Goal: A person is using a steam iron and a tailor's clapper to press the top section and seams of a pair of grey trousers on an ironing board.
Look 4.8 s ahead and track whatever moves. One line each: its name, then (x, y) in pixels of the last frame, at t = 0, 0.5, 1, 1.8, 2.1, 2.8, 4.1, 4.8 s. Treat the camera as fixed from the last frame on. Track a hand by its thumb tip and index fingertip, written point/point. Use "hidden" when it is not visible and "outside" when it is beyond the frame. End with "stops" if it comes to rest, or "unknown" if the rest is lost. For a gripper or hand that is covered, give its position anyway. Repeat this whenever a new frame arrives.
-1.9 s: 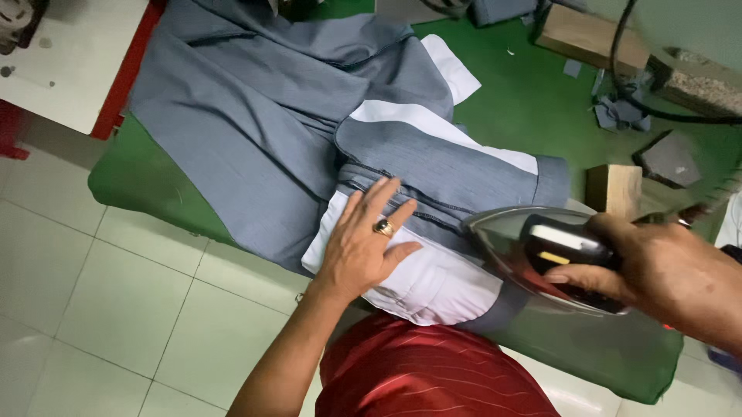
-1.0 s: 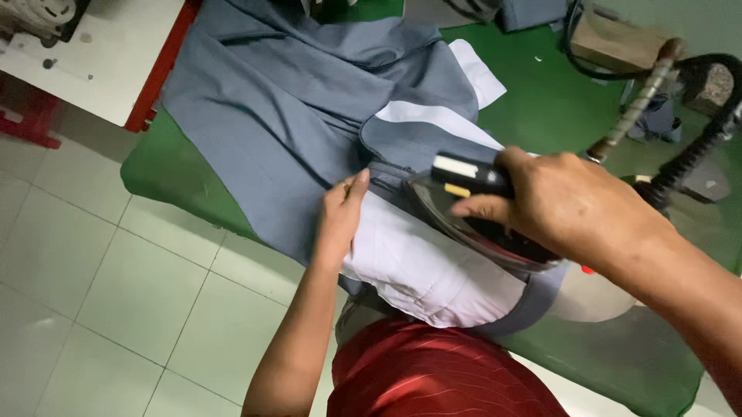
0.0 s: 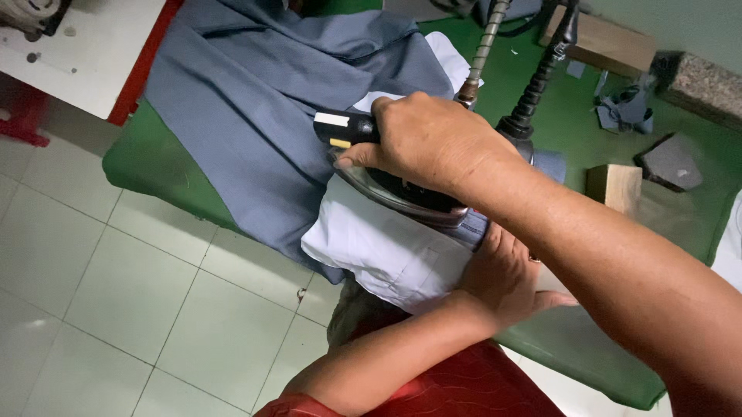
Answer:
steam iron: (412, 180) (414, 178) (413, 183) (448, 186) (446, 188) (439, 174) (570, 293) (633, 380)
wooden tailor's clapper: (614, 188) (614, 188) (614, 188) (626, 283) (629, 312) (237, 200) (385, 72) (385, 72)
grey trousers with white pockets: (325, 162) (325, 159) (332, 152) (332, 152) (332, 152) (332, 152) (357, 125) (419, 149)
left hand: (573, 312)/(536, 232) (573, 308)/(532, 241) (574, 343)/(545, 320) (622, 318)/(629, 300) (603, 330)/(607, 313) (215, 212)/(235, 185) (420, 228)/(446, 174) (548, 304)/(594, 234)
right hand: (337, 166)/(389, 140) (337, 164)/(392, 143) (345, 172)/(393, 144) (380, 173)/(424, 147) (372, 172)/(421, 145) (376, 182)/(424, 165) (566, 374)/(599, 316) outside

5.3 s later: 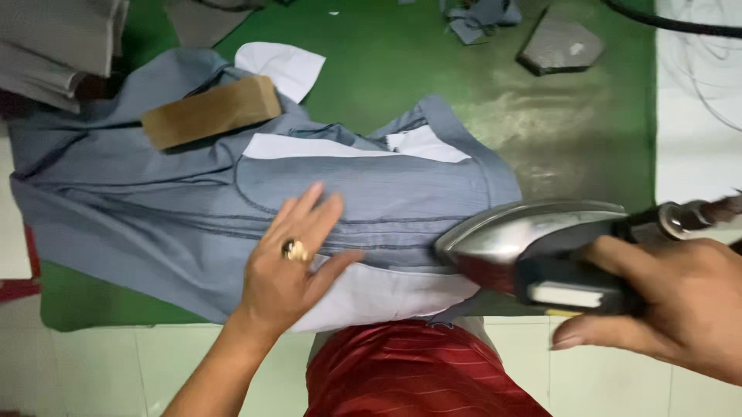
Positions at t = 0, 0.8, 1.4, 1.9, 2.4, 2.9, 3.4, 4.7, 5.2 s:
steam iron: (551, 255) (410, 222) (319, 220) (283, 240) (336, 234) (389, 232) (430, 250) (463, 234) (484, 236)
grey trousers with white pockets: (272, 197) (211, 200) (203, 207) (195, 239) (235, 266) (267, 246) (272, 233) stops
left hand: (361, 261)/(339, 213) (297, 299)/(274, 250) (218, 253)/(193, 226) (204, 316)/(193, 303) (511, 258)/(501, 214) (508, 245)/(513, 207) (558, 300)/(562, 314) (304, 228)/(211, 213) (288, 227)/(213, 212)
right hand: (564, 346)/(585, 273) (408, 307)/(432, 226) (308, 277)/(353, 216) (199, 287)/(263, 213) (245, 278)/(293, 203) (302, 272)/(295, 200) (357, 279)/(400, 205) (431, 236)/(489, 186) (478, 257)/(520, 199)

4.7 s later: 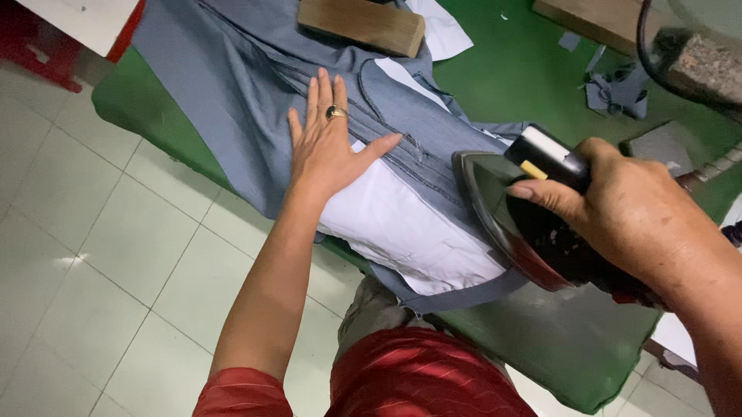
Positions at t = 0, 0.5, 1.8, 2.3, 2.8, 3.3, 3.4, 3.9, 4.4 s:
steam iron: (539, 214) (550, 230) (535, 238) (457, 173) (390, 119) (365, 92) (356, 91) (330, 76) (310, 68)
grey trousers with white pockets: (348, 139) (348, 139) (348, 139) (348, 141) (331, 140) (334, 141) (326, 140) (315, 136) (319, 146)
left hand: (398, 141)/(334, 83) (388, 132)/(335, 84) (357, 117)/(338, 89) (340, 146)/(339, 111) (289, 115)/(318, 86) (293, 135)/(290, 139) (291, 131)/(296, 149) (275, 169)/(294, 190) (280, 189)/(299, 211)
right hand: (517, 196)/(584, 191) (540, 239)/(598, 219) (523, 244)/(579, 225) (413, 152)/(491, 137) (328, 87)/(404, 81) (288, 63)/(364, 51) (283, 61)/(354, 54) (249, 58)/(317, 36) (227, 32)/(296, 44)

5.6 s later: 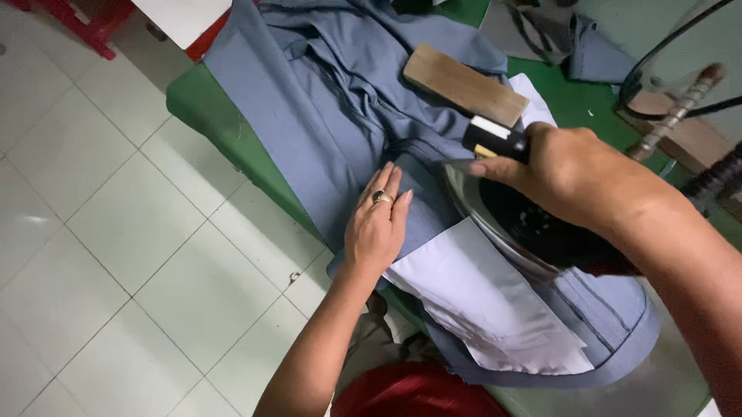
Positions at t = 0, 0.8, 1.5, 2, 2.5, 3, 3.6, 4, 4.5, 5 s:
steam iron: (527, 214) (562, 226) (472, 157) (531, 201) (603, 269) (612, 280) (650, 320) (674, 348) (635, 321) (620, 317)
grey trousers with white pockets: (417, 197) (415, 191) (408, 196) (417, 199) (472, 216) (445, 201) (423, 184) stops
left hand: (409, 200)/(399, 175) (401, 200)/(386, 173) (382, 203)/(378, 184) (360, 217)/(357, 243) (530, 374)/(535, 385) (600, 391)/(624, 364) (553, 378)/(590, 358) outside (472, 224)/(508, 165) (444, 219)/(485, 159)
right hand: (471, 171)/(538, 183) (539, 173)/(588, 189) (410, 114)/(470, 121) (464, 169)/(521, 168) (551, 235)/(609, 225) (559, 241)/(612, 224) (605, 275)/(658, 271) (635, 305)/(703, 322) (616, 352)/(661, 324) (631, 362)/(633, 320)

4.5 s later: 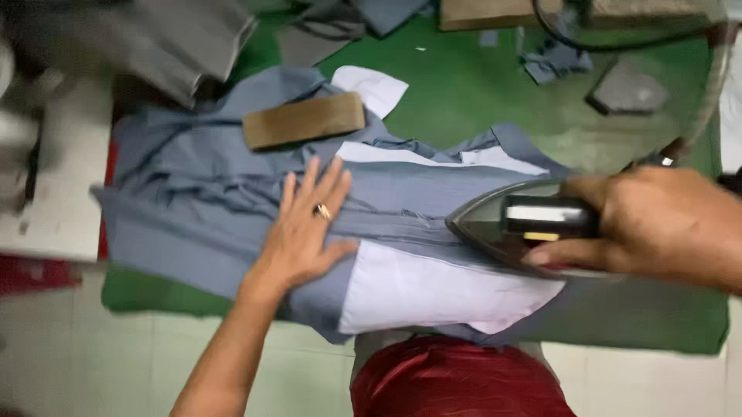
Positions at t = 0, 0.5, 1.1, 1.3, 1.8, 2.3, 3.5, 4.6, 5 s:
steam iron: (543, 229) (542, 224) (455, 213) (423, 208) (356, 203) (322, 189) (542, 222) (547, 230) (529, 219)
wooden tailor's clapper: (303, 120) (303, 120) (303, 120) (303, 120) (303, 120) (317, 114) (332, 210) (299, 215) (286, 211)
grey trousers with white pockets: (342, 214) (342, 214) (342, 214) (342, 214) (328, 224) (346, 220) stops
left hand: (359, 252)/(350, 181) (348, 255)/(331, 189) (335, 265)/(333, 195) (329, 251)/(310, 184) (276, 248)/(285, 217) (312, 146)/(316, 101) (343, 250)/(359, 207) (298, 248)/(296, 199) (286, 242)/(279, 193)
right hand: (541, 273)/(569, 212) (574, 260)/(553, 218) (439, 245)/(483, 225) (408, 242)/(449, 219) (293, 242)/(355, 212) (262, 230)/(301, 205) (530, 241)/(553, 231) (556, 256)/(567, 236) (521, 235)/(544, 227)

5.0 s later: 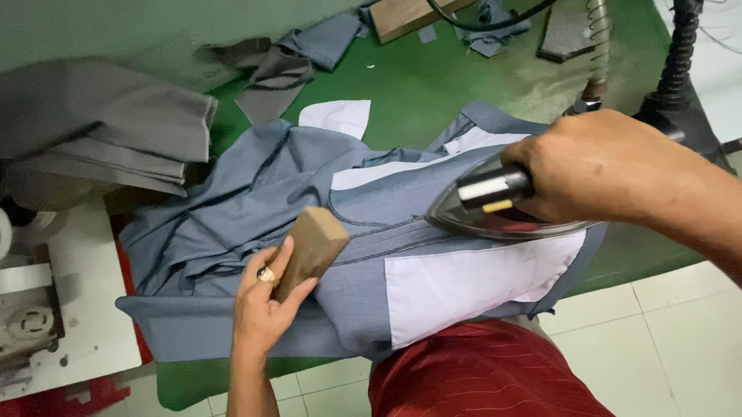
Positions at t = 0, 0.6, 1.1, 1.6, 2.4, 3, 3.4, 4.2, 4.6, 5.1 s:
steam iron: (522, 188) (571, 173) (622, 167) (679, 170) (654, 179) (548, 189) (556, 178) (490, 201) (419, 213) (535, 195)
wooden tailor's clapper: (301, 259) (390, 232) (453, 215) (508, 202) (387, 242) (344, 252) (344, 254) (319, 245) (309, 240) (322, 231)
left hand: (312, 287)/(290, 246) (418, 264)/(422, 215) (485, 251)/(495, 198) (533, 240)/(553, 184) (398, 275)/(396, 227) (362, 282)/(351, 238) (361, 284)/(351, 240) (329, 275)/(301, 234) (317, 270)/(291, 235) (334, 264)/(306, 219)
right hand: (520, 205)/(538, 190) (571, 157)/(575, 151) (626, 146)/(628, 141) (691, 149)/(688, 137) (602, 232)/(649, 180) (502, 220)/(544, 187) (536, 160)/(554, 158) (426, 242)/(471, 205) (390, 229)/(399, 225) (516, 210)/(534, 191)

